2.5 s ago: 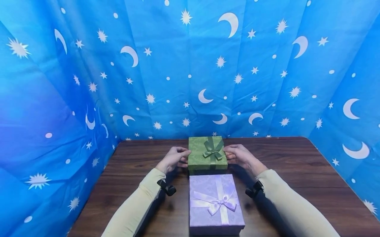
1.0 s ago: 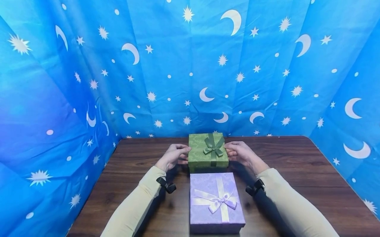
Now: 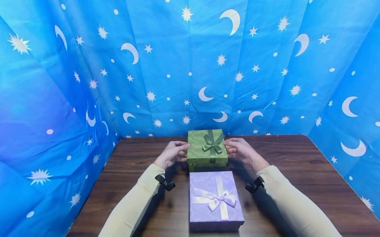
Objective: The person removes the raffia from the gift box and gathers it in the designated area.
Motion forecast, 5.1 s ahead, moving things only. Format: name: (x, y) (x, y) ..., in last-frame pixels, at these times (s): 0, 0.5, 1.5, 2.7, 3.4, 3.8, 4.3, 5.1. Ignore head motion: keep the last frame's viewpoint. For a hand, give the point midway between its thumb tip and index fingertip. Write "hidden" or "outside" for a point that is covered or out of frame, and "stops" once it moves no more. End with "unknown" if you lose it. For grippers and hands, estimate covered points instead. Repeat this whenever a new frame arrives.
green gift box lid with bow: (207, 145) (206, 145) (206, 143) (207, 140) (206, 138) stops
left hand: (192, 145) (192, 145) (190, 144) (191, 141) stops
right hand: (226, 143) (226, 143) (225, 141) (228, 136) stops

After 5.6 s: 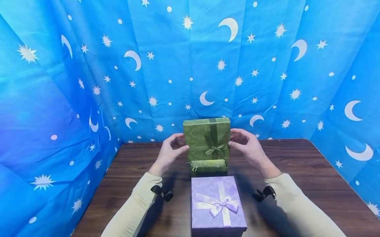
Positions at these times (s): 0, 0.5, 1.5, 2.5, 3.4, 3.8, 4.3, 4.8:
green gift box lid with bow: (207, 139) (206, 138) (207, 140) (208, 146) (206, 148) stops
left hand: (189, 141) (188, 142) (188, 145) (187, 147) (186, 149) stops
right hand: (231, 138) (231, 138) (232, 140) (234, 145) (232, 148) stops

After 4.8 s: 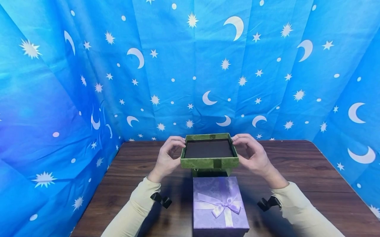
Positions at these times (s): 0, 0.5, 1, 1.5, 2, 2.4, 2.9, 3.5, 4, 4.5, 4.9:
right hand: (236, 150) (241, 140) (239, 140) (236, 143) (235, 145) (235, 145) (234, 147) (233, 149) (233, 147) stops

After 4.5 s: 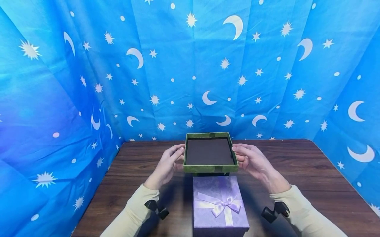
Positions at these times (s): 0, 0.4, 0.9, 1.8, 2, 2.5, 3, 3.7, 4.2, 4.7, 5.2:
green gift box lid with bow: (210, 152) (208, 151) (200, 149) (189, 149) (187, 148) (179, 146) (173, 147) (168, 147) (168, 149) (164, 151) (161, 153)
left hand: (188, 147) (187, 147) (181, 144) (172, 145) (169, 144) (161, 142) (158, 143) (154, 145) (154, 146) (151, 149) (149, 150)
right hand: (233, 147) (231, 146) (223, 144) (212, 144) (209, 143) (201, 142) (196, 142) (190, 144) (188, 145) (185, 147) (182, 149)

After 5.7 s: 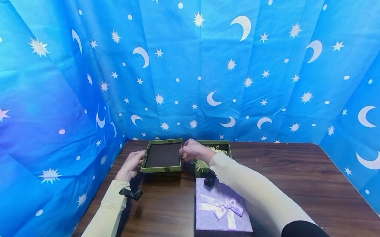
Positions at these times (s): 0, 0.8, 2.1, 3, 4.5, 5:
green gift box lid with bow: (163, 155) (161, 158) (155, 164) (154, 168) stops
left hand: (151, 152) (149, 155) (143, 161) (143, 164) (142, 167) (146, 158)
right hand: (183, 152) (181, 157) (175, 162) (174, 164) (172, 164) (176, 153)

